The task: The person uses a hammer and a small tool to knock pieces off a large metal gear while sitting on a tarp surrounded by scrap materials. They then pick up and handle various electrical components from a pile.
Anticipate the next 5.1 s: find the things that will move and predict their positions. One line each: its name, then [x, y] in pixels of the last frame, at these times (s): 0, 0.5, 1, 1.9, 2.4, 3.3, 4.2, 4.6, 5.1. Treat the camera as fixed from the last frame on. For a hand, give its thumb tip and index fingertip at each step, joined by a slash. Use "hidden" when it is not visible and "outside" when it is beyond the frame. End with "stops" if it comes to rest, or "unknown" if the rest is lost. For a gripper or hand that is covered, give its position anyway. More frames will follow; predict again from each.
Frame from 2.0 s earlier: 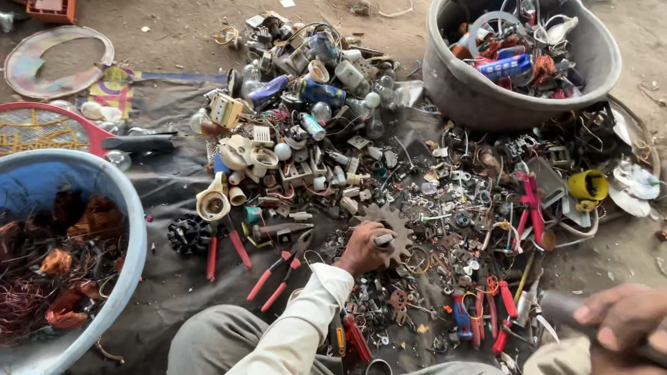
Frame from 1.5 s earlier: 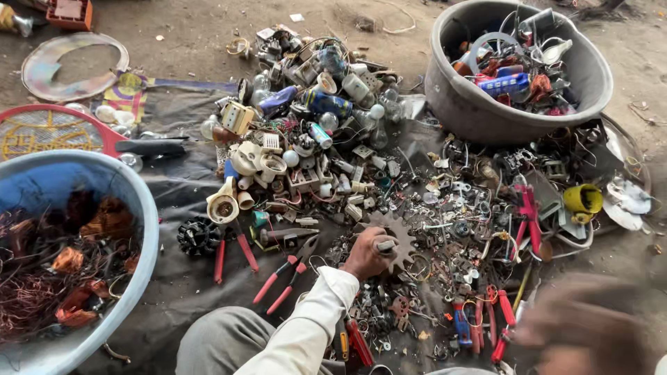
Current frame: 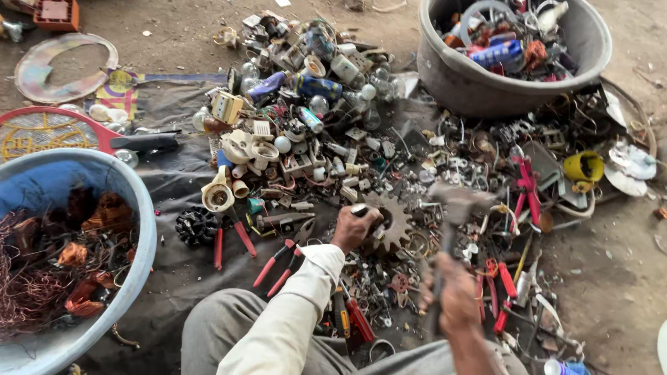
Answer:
metal hammer: [450, 231] [401, 282] [384, 295] stops
small copper-wound component: [378, 231] [366, 244] [392, 259] [382, 252] [387, 245] [388, 251] [385, 246] [372, 241] [381, 237]
short metal punch: [360, 210] [332, 221] [328, 235] hidden hidden hidden hidden hidden hidden
left hand: [375, 211]/[378, 216] [353, 215]/[359, 219] [349, 237]/[350, 241] [383, 256]/[379, 244] [375, 242]/[382, 242] [369, 239]/[368, 232] [362, 229]/[357, 225] [361, 237]/[367, 236] [332, 211]/[331, 200]
right hand: [445, 258]/[432, 267] [398, 268]/[416, 258] [403, 254]/[393, 248] [389, 266]/[388, 243] [392, 255]/[397, 234] [392, 256]/[402, 238] [383, 248]/[387, 239] [375, 246]/[379, 227] [376, 238]/[388, 228]

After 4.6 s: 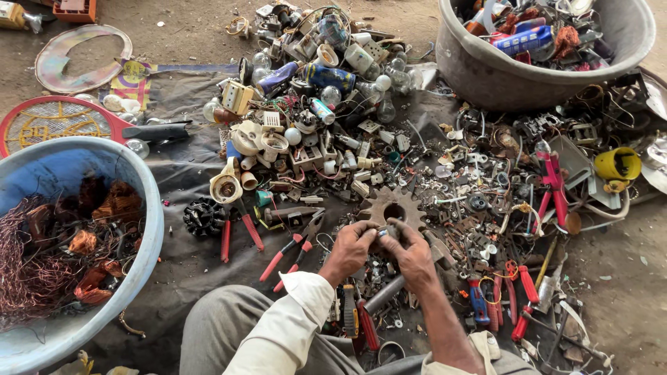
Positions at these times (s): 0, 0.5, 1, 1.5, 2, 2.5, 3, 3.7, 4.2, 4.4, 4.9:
small copper-wound component: [382, 233] [392, 229] [394, 231] [391, 228] [393, 230] [401, 245] [397, 254] [390, 255] [390, 241] [384, 239] [384, 239]
left hand: [372, 229]/[378, 229] [343, 203]/[342, 191] [386, 232]/[384, 226] [381, 220]/[378, 216] [383, 232]/[383, 227] [380, 227]/[377, 212] [387, 246]/[388, 235] [377, 231]/[372, 223] [381, 235]/[383, 230] [373, 233]/[375, 226] [376, 234]/[375, 229]
right hand: [386, 238]/[391, 219] [387, 230]/[400, 220] [386, 243]/[403, 218] [390, 236]/[396, 227] [391, 239]/[402, 215] [401, 256]/[419, 229] [399, 271]/[419, 240] [396, 264]/[412, 240] [388, 256]/[408, 224] [388, 259]/[402, 225] [388, 253]/[390, 236]

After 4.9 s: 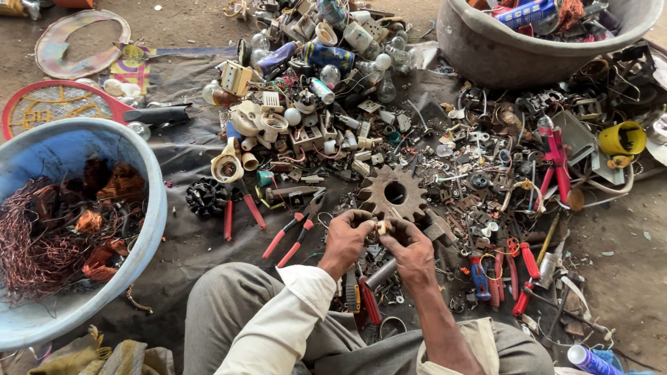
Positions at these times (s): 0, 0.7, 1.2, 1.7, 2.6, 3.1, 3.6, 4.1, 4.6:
small copper-wound component: [381, 226] [383, 226] [387, 228] [392, 237] [379, 234] [385, 239] stops
left hand: [373, 221]/[372, 216] [379, 232]/[384, 222] [384, 234]/[389, 227] [381, 241]/[389, 234] [379, 237]/[386, 236] [378, 241]/[384, 244] [379, 243]/[384, 247] [377, 245]/[387, 245] [381, 249]/[388, 246]
right hand: [385, 239]/[387, 223] [387, 233]/[393, 219] [390, 233]/[395, 223] [392, 244]/[396, 226] [390, 239]/[381, 227] [390, 245]/[380, 231] [386, 246]/[378, 237] [390, 241]/[383, 237] [388, 238]/[382, 233]

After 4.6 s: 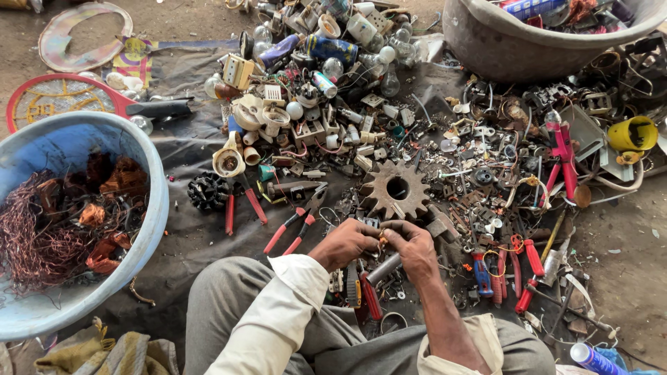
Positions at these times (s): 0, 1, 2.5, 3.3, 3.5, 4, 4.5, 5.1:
small copper-wound component: [382, 240] [384, 223] [391, 217] [391, 224] [388, 222] [393, 231] [382, 229] [373, 239]
left hand: [380, 245]/[388, 242] [375, 220]/[381, 221] [377, 222]/[385, 219] [377, 216]/[383, 220] [376, 219]/[376, 229] [385, 243]/[388, 222] [376, 238]/[376, 230] [377, 222]/[375, 231]
right hand: [387, 234]/[382, 228] [386, 231]/[383, 229] [397, 224]/[391, 220] [396, 230]/[391, 225] [394, 231]/[392, 228] [395, 232]/[390, 233] [388, 235]/[385, 235] [376, 239]/[377, 231]

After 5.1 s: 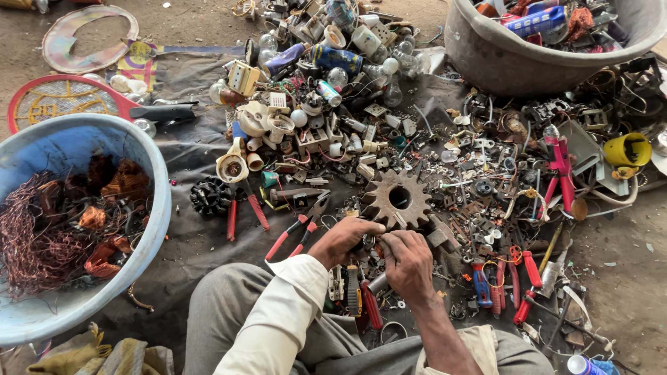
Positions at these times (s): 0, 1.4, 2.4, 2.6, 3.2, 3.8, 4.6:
small copper-wound component: [379, 244] [388, 242] [383, 252] [379, 245] [379, 237] [412, 220] [408, 225]
left hand: [383, 227]/[382, 235] [389, 249]/[383, 237] [381, 240]/[385, 246] [378, 238]/[379, 240] [378, 225]/[383, 234] [363, 198]/[370, 218] [372, 231]/[368, 220]
right hand: [382, 244]/[384, 236] [400, 235]/[395, 248] [390, 247]/[389, 240] [396, 240]/[391, 235] [388, 242]/[387, 238] [414, 227]/[413, 228] [403, 233]/[413, 224]

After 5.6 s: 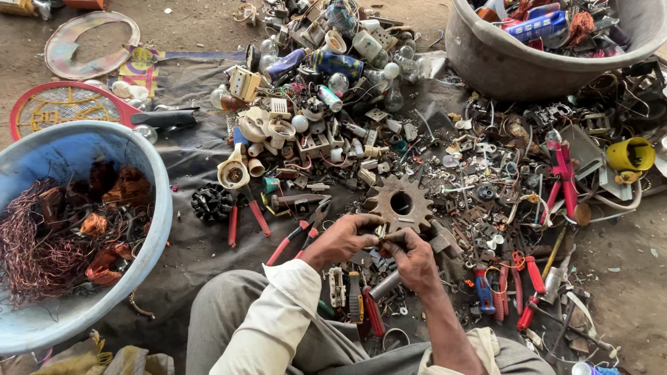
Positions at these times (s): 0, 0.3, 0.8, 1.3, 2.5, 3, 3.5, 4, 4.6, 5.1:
metal hammer: [391, 281] [391, 281] [391, 281] [391, 281] [391, 281] [413, 266] [438, 251] [410, 229] [409, 226] [423, 254]
small copper-wound component: [381, 232] [385, 233] [383, 226] [382, 229] [391, 222] [383, 211] [388, 211] [382, 208] [384, 206] [370, 205]
left hand: [380, 239]/[384, 220] [384, 226]/[379, 217] [376, 227]/[385, 228] [371, 220]/[376, 220] [383, 227]/[382, 224] [381, 215]/[380, 214] [380, 216]/[383, 210] [380, 214]/[381, 212] [381, 211]/[381, 208] [369, 200]/[370, 200]
right hand: [389, 244]/[386, 242] [390, 240]/[390, 238] [383, 241]/[386, 233] [394, 234]/[392, 229] [395, 230]/[393, 221] [406, 253]/[424, 254] [426, 257]/[430, 257] [408, 256]/[431, 233] [407, 252]/[421, 235] [411, 256]/[410, 257]

